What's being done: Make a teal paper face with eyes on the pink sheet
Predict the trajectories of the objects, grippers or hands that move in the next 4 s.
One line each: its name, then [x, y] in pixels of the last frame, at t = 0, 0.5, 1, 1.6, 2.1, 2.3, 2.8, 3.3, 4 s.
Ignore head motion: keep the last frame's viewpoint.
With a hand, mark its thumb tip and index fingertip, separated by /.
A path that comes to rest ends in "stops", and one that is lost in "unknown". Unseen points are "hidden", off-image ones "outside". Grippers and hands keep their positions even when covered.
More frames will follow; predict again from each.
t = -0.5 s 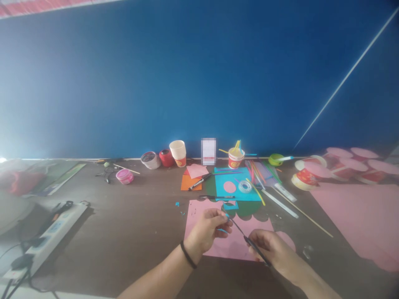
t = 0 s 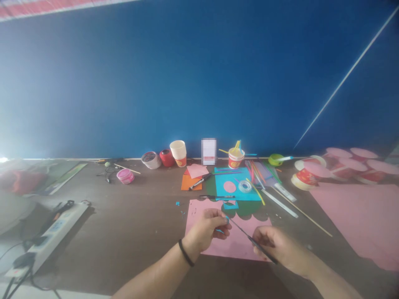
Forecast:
black-handled scissors: [254, 242] [257, 240] [257, 239] [252, 232] [232, 232] [233, 233] [232, 234] stops
small teal paper eye piece: [228, 219] [228, 222] [227, 224] [227, 214] [224, 207] [224, 207] [224, 206] [227, 207] [227, 208]
left hand: [228, 219]/[224, 221] [229, 223]/[226, 225] [228, 226]/[227, 227] [224, 212]/[222, 213] [221, 205]/[221, 209] [221, 205]/[223, 209] [222, 206]/[226, 211] [226, 206]/[228, 212] [226, 208]/[228, 214]
right hand: [252, 248]/[259, 250] [255, 243]/[261, 249] [256, 245]/[263, 249] [248, 230]/[251, 236] [229, 239]/[229, 241] [229, 238]/[229, 239] stops

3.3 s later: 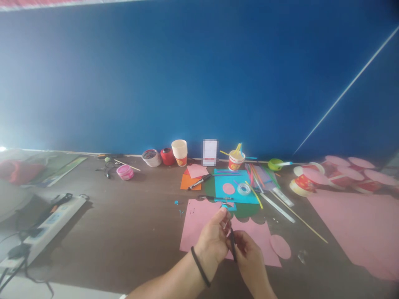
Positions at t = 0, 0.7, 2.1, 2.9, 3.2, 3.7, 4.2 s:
right hand: [228, 239]/[229, 241] [228, 240]/[228, 239] [233, 241]/[233, 246] stops

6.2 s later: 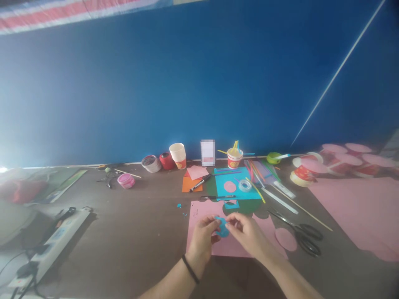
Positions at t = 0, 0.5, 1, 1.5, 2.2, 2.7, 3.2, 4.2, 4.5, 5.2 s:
white glue tube: [284, 189] [284, 189] [284, 189] [284, 189] [284, 189] [282, 186] [277, 185] [226, 220] [221, 241] [224, 261]
translucent glue cap: hidden hidden hidden hidden hidden hidden hidden [218, 229] [221, 231] [216, 256]
left hand: [221, 220]/[220, 219] [215, 220]/[217, 222] [213, 220]/[211, 219] [216, 219]/[216, 220] [217, 219]/[222, 225] [213, 221]/[213, 224] [206, 222]/[208, 222] [221, 232]/[219, 238] [223, 234]/[224, 224] [216, 252]/[211, 260]
right hand: [228, 223]/[227, 224] [228, 220]/[228, 225] [229, 222]/[228, 223] [236, 216]/[235, 219] [227, 224]/[227, 230] [275, 188]/[274, 185] [278, 190]/[279, 189] [227, 217]/[223, 223] [218, 239]/[216, 243] [224, 273]/[220, 266]

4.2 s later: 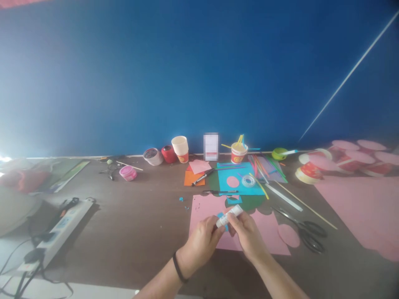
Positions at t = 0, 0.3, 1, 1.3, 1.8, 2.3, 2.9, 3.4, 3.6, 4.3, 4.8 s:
white glue tube: [229, 216] [224, 237] [229, 257] [228, 252] [225, 257] [242, 231] [257, 218] [238, 226] [237, 225] [236, 202] [229, 208]
translucent glue cap: [219, 223] [223, 225] [217, 250] [216, 243] hidden hidden hidden [171, 203] stops
left hand: [224, 227]/[221, 233] [226, 230]/[227, 219] [219, 248]/[214, 254] [219, 241]/[213, 249] [221, 268]/[211, 256] [175, 189]/[172, 198] [180, 210]/[184, 202] [221, 236]/[217, 233] [218, 233]/[216, 237] [215, 202]/[219, 206] [215, 201]/[218, 204]
right hand: [230, 212]/[226, 218] [221, 234]/[218, 238] [226, 268]/[223, 260] [226, 261]/[221, 256] [221, 265]/[217, 266] [238, 238]/[238, 240] [248, 217]/[249, 220] [234, 227]/[232, 228] [233, 227]/[231, 228] [238, 207]/[238, 192] [228, 208]/[226, 201]

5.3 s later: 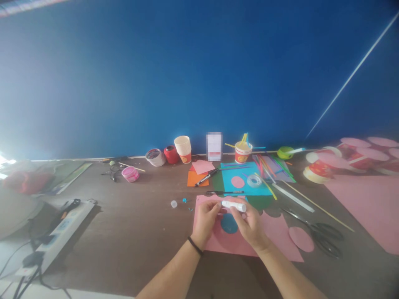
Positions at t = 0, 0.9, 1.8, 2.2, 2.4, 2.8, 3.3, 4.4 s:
white glue tube: [234, 205] [230, 206] [235, 203] [235, 201] [235, 201] [235, 201] [238, 200] [245, 196]
left hand: [222, 203]/[226, 204] [214, 198]/[225, 201] [220, 200]/[227, 203] [222, 202]/[227, 204] [223, 202]/[227, 202] [223, 203]/[226, 204] [220, 201]/[224, 201] [218, 201]/[215, 193]
right hand: [233, 207]/[229, 200] [228, 208]/[224, 202] [235, 204]/[231, 199] [234, 202]/[231, 199] [234, 202]/[230, 198] [234, 202]/[231, 199] [236, 200]/[233, 197] [240, 200]/[238, 190]

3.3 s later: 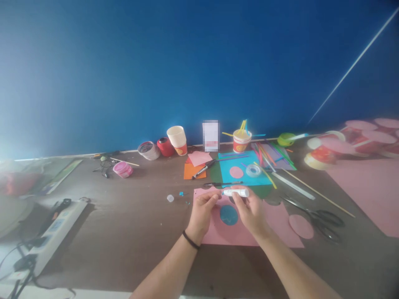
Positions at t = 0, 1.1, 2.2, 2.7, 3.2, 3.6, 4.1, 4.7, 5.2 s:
white glue tube: [236, 193] [244, 189] [238, 191] [231, 201] [228, 204] [230, 203] [230, 203] [239, 198] [239, 197]
left hand: [217, 195]/[221, 195] [215, 195]/[212, 186] [221, 198]/[215, 186] [218, 236]/[227, 237] [218, 234]/[225, 235] [215, 220]/[220, 219] [218, 216]/[224, 216] [220, 209]/[224, 212] [222, 210]/[226, 213]
right hand: [234, 194]/[231, 190] [239, 193]/[236, 183] [232, 197]/[234, 187] [233, 210]/[225, 199] [229, 214]/[222, 202] [229, 213]/[224, 201] [229, 213]/[224, 200] [237, 207]/[232, 194] [239, 207]/[234, 194]

